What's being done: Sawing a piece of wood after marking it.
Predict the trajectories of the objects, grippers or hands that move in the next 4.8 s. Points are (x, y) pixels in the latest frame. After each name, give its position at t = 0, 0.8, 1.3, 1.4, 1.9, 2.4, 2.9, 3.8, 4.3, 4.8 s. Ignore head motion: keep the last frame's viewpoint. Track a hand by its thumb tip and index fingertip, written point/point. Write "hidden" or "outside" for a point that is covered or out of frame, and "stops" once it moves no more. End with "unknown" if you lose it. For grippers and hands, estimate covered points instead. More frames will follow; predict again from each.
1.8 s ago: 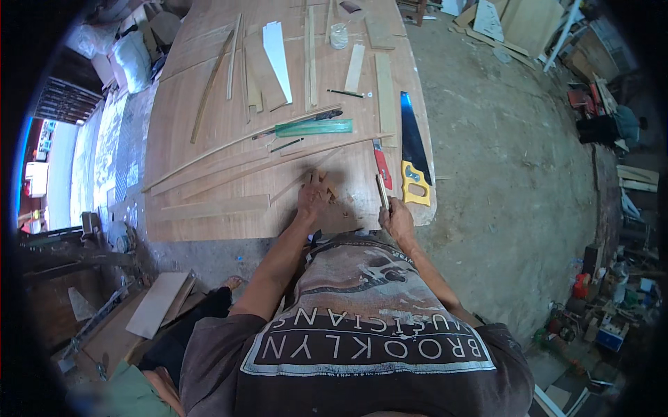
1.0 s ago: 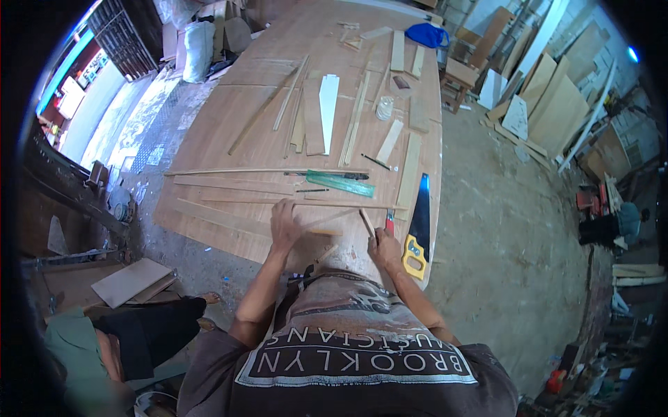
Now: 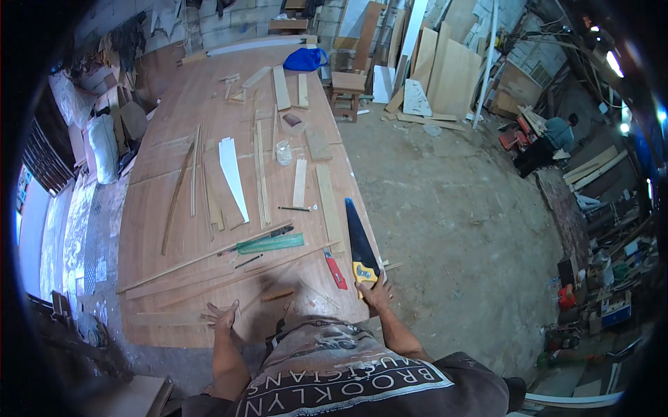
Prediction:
hand saw with yellow handle: (361, 248) (357, 247) (360, 248) (360, 247) (358, 243) (357, 242) (352, 234) stops
short wooden strip: (278, 295) (278, 295) (278, 295) (278, 295) (278, 295) (278, 295) (278, 295) (272, 286) (251, 305) (267, 299)
short pale wooden stick: hidden hidden hidden hidden hidden hidden hidden hidden (303, 287) (312, 263)
left hand: (237, 302)/(205, 306) (233, 317)/(203, 313) (238, 306)/(206, 309) (239, 304)/(207, 308) (239, 304)/(206, 307) (241, 310)/(207, 310) (241, 303)/(206, 306) (274, 298)/(270, 290) (258, 310)/(254, 305) (272, 301)/(268, 295)

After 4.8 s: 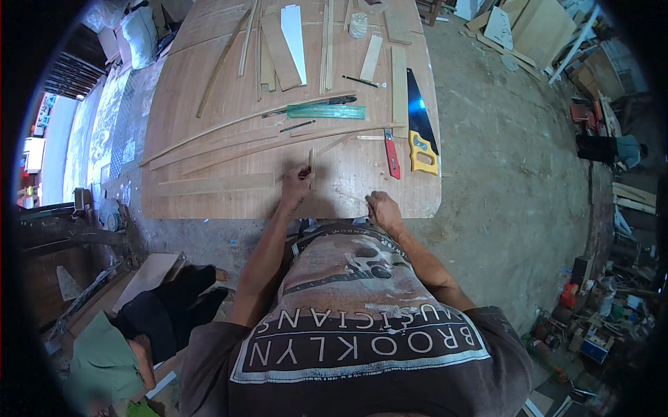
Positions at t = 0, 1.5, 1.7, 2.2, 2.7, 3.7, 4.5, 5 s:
short wooden strip: (311, 169) (367, 143) (373, 145) (375, 144) (378, 139) (364, 128) (361, 144) (349, 150)
left hand: (313, 174)/(309, 168) (344, 121)/(342, 105) (338, 119)/(340, 107) (333, 121)/(335, 117) (338, 124)/(337, 120) (339, 116)/(341, 110) (348, 129)/(349, 119) (336, 148)/(334, 144)
right hand: (368, 206)/(367, 201) (365, 168)/(375, 158) (370, 164)/(378, 154) (379, 161)/(387, 150) (387, 157)/(390, 149) (371, 153)/(372, 139) (357, 168)/(351, 157) (413, 168)/(418, 157)

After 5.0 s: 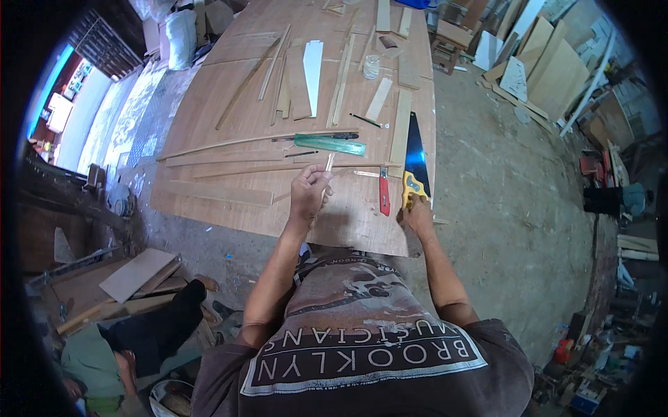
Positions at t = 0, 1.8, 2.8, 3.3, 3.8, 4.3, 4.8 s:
hand saw with yellow handle: (415, 165) (457, 248) (446, 238) (446, 237) (435, 274) (455, 236) (448, 241)
short wooden strip: (328, 172) (391, 203) (405, 210) stops
left hand: (328, 176)/(328, 173) (397, 209)/(398, 207) (422, 212)/(417, 204) stops
right hand: (406, 208)/(412, 199) (440, 284)/(440, 285) (431, 257)/(425, 258) (433, 254)/(426, 255) (423, 304)/(417, 309) (440, 260)/(435, 265) (432, 262)/(428, 265)

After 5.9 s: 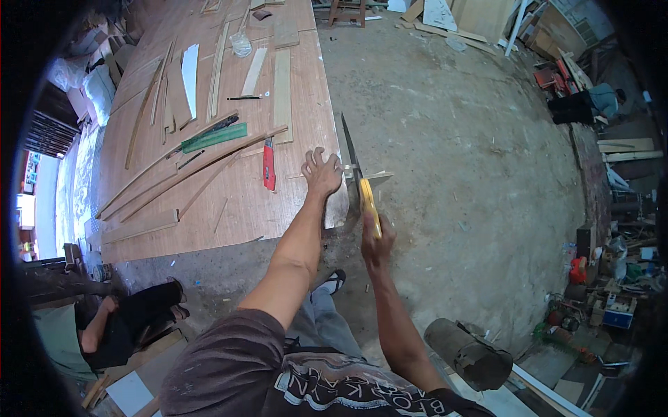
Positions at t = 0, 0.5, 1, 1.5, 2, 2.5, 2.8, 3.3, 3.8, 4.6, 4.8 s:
hand saw with yellow handle: (360, 177) (354, 174) (371, 236) (348, 162) (349, 173) (345, 185) (349, 178) (352, 193) (347, 190) (345, 157) (346, 165)
right hand: (369, 215)/(368, 223) (350, 210)/(349, 215) (385, 283)/(381, 286) (356, 190)/(356, 195) (355, 206)/(357, 213) (350, 218)/(352, 223) (351, 217)/(353, 223) (357, 228)/(362, 214) (352, 227)/(353, 214) (350, 187)/(351, 178) (353, 187)/(354, 177)

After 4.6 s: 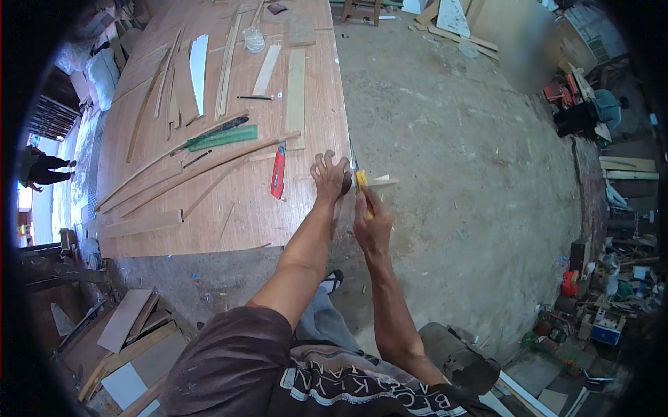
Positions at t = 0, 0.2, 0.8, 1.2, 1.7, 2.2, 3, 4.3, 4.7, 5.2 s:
hand saw with yellow handle: (358, 173) (359, 181) (357, 173) (360, 175) (363, 182) (352, 193) (365, 181) (366, 200) (376, 211) (355, 165)
left hand: (348, 172)/(344, 164) (347, 172)/(343, 164) (344, 170)/(343, 161) (345, 170)/(343, 160) (345, 174)/(343, 165) (340, 161)/(335, 150) (347, 175)/(343, 166) (347, 170)/(344, 161) (338, 168)/(333, 161) (345, 169)/(341, 160)
right hand: (361, 204)/(363, 194) (364, 204)/(366, 194) (361, 189)/(362, 179) (364, 187)/(366, 179) (362, 197)/(372, 185) (338, 176)/(344, 171) (373, 198)/(377, 188) (373, 233)/(374, 217) (390, 262)/(393, 245) (362, 195)/(367, 180)

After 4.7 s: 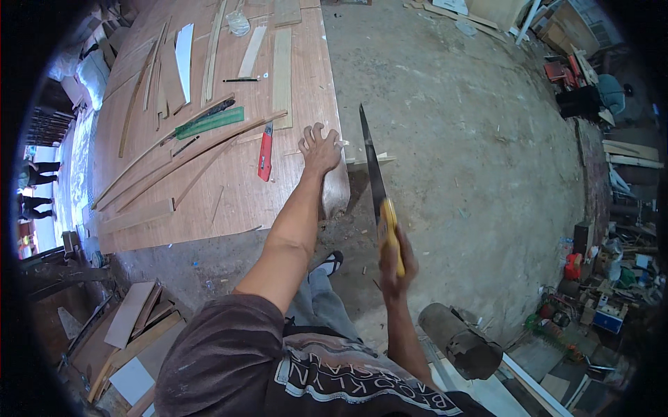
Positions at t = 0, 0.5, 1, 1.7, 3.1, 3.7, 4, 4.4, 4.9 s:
hand saw with yellow handle: (379, 190) (357, 141) (361, 161) (379, 191) (388, 223) (360, 138) (362, 139) (363, 154) (381, 220)
right hand: (393, 244)/(396, 226) (364, 173)/(370, 158) (364, 191)/(371, 173) (389, 247)/(393, 232) (400, 280)/(405, 263) (369, 168)/(375, 155) (372, 161)/(375, 150) (371, 184)/(376, 169) (395, 274)/(402, 258)

